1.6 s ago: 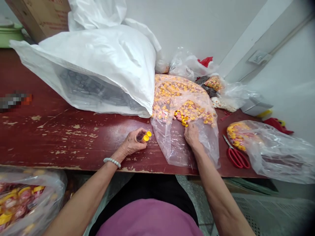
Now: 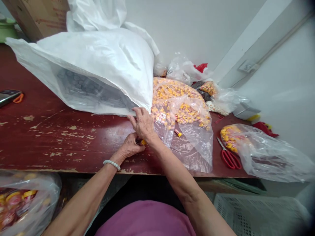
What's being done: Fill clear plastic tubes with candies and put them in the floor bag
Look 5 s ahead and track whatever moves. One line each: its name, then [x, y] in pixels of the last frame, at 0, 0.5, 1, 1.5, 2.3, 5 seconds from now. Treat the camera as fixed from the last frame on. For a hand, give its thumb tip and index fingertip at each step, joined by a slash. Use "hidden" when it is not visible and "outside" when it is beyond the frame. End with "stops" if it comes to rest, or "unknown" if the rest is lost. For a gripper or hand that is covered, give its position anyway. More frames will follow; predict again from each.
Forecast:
pink candy with yellow cap: [178, 133] [177, 133] [140, 141] hidden hidden hidden
right hand: [128, 116]/[132, 110] [177, 131]/[176, 129] [148, 141]/[141, 137] [125, 122]/[128, 111] [145, 146]/[140, 129] [146, 145]/[145, 141]

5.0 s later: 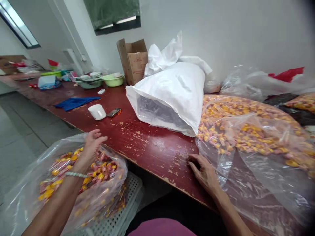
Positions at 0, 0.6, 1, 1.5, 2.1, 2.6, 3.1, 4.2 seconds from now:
bunch of clear plastic tubes: hidden hidden hidden [163, 144] [158, 149] [183, 155] [182, 158] [194, 150]
left hand: [108, 137]/[102, 131] [171, 120]/[168, 112] [164, 128]/[165, 124] [166, 151]/[171, 136] [136, 133]/[133, 124] [141, 142]/[132, 136] [168, 137]/[165, 135] [190, 147]/[196, 147]
right hand: [190, 162]/[188, 157] [192, 161]/[188, 158] [192, 161]/[188, 158] [186, 158]/[180, 149] [159, 156]/[158, 146] [186, 162]/[184, 155] [185, 162]/[186, 154] [203, 158]/[205, 153]

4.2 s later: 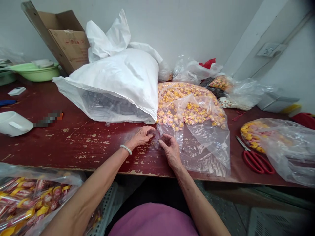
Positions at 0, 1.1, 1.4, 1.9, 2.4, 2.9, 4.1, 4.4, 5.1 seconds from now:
bunch of clear plastic tubes: [155, 136] [146, 140] [146, 139] [146, 139] [146, 138] [147, 140] stops
pink candy with yellow cap: hidden hidden hidden hidden hidden [183, 134] [152, 139] [154, 137] [152, 142]
pink candy with yellow cap: hidden hidden hidden hidden hidden hidden hidden [178, 134] [153, 138]
left hand: [152, 134]/[156, 132] [155, 144]/[152, 136] [154, 144]/[152, 136] [155, 144]/[151, 135] [155, 143]/[152, 135] [155, 146]/[153, 137] [155, 149]/[155, 141] stops
right hand: [161, 140]/[163, 135] [177, 133]/[176, 129] [177, 127]/[179, 124] [168, 117]/[167, 118] [185, 122]/[185, 120] [181, 133]/[183, 131] [161, 147]/[151, 140] [180, 134]/[175, 131] [158, 141]/[155, 137]

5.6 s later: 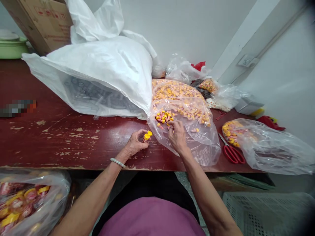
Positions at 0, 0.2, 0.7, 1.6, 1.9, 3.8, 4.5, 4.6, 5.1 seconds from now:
bunch of clear plastic tubes: [144, 137] [143, 138] [144, 138] [145, 139] [146, 137] [114, 132] [108, 138] [112, 142] [9, 185]
pink candy with yellow cap: hidden [170, 129] [146, 133] [145, 134] hidden hidden hidden hidden hidden
pink candy with yellow cap: hidden hidden hidden [175, 127] [148, 131] hidden hidden hidden hidden
left hand: [149, 144]/[148, 135] [149, 145]/[148, 135] [150, 146]/[150, 139] [149, 146]/[150, 139] [149, 145]/[149, 139] [120, 137]/[118, 130] [120, 143]/[119, 139] [121, 152]/[121, 147] [42, 184]/[37, 180]
right hand: [170, 129]/[166, 125] [171, 130]/[170, 128] [151, 133]/[148, 127] [178, 127]/[177, 127] [159, 128]/[156, 123] [112, 127]/[108, 121] [114, 150]/[110, 128] [112, 158]/[103, 140] [95, 177]/[91, 150]

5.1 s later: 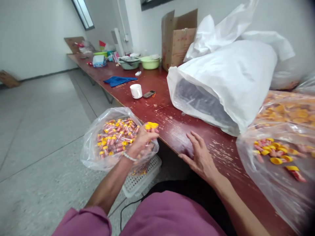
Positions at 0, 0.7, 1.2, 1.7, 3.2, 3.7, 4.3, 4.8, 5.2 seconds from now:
bunch of clear plastic tubes: hidden hidden hidden hidden [193, 130] [199, 138] [198, 133] [201, 135] [208, 140]
left hand: [159, 137]/[157, 133] [162, 116]/[162, 111] [186, 115]/[189, 115] [182, 103]/[181, 102] [195, 136]/[192, 126] [198, 140]/[197, 130] [204, 138]/[202, 130] [200, 135]/[199, 124] [214, 148]/[211, 134]
right hand: [181, 153]/[187, 134] [198, 143]/[195, 140] [211, 136]/[207, 133] [219, 118]/[221, 111] [197, 132]/[200, 123] [204, 141]/[204, 135] [219, 139]/[218, 128] [215, 142]/[209, 133] [213, 144]/[213, 135]

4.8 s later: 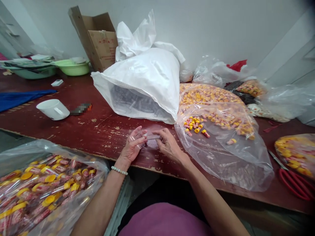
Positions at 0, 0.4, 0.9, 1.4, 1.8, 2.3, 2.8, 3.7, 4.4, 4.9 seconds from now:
bunch of clear plastic tubes: [147, 138] [153, 140] [155, 142] [158, 142] stops
pink candy with yellow cap: [205, 133] [205, 133] [192, 132] [173, 131] [165, 140] [165, 141] [165, 141] hidden [166, 141] hidden
pink candy with yellow cap: hidden hidden hidden hidden hidden hidden [191, 124] hidden [161, 137] hidden
pink candy with yellow cap: hidden hidden hidden hidden hidden hidden hidden hidden [197, 127] [164, 141]
left hand: [145, 138]/[142, 128] [159, 145]/[155, 133] [163, 145]/[161, 135] [165, 146]/[164, 136] [165, 146]/[164, 137] [165, 147]/[163, 137] [166, 147]/[163, 137] [165, 147]/[161, 143] [165, 148]/[164, 140] [165, 147]/[164, 140]
right hand: [159, 139]/[152, 133] [158, 142]/[156, 134] [204, 131]/[201, 127] [176, 131]/[175, 129] [173, 128]/[171, 128] [172, 122]/[169, 118] [187, 125]/[187, 124] [147, 121]/[150, 114] [197, 130]/[197, 128] [165, 144]/[158, 139]

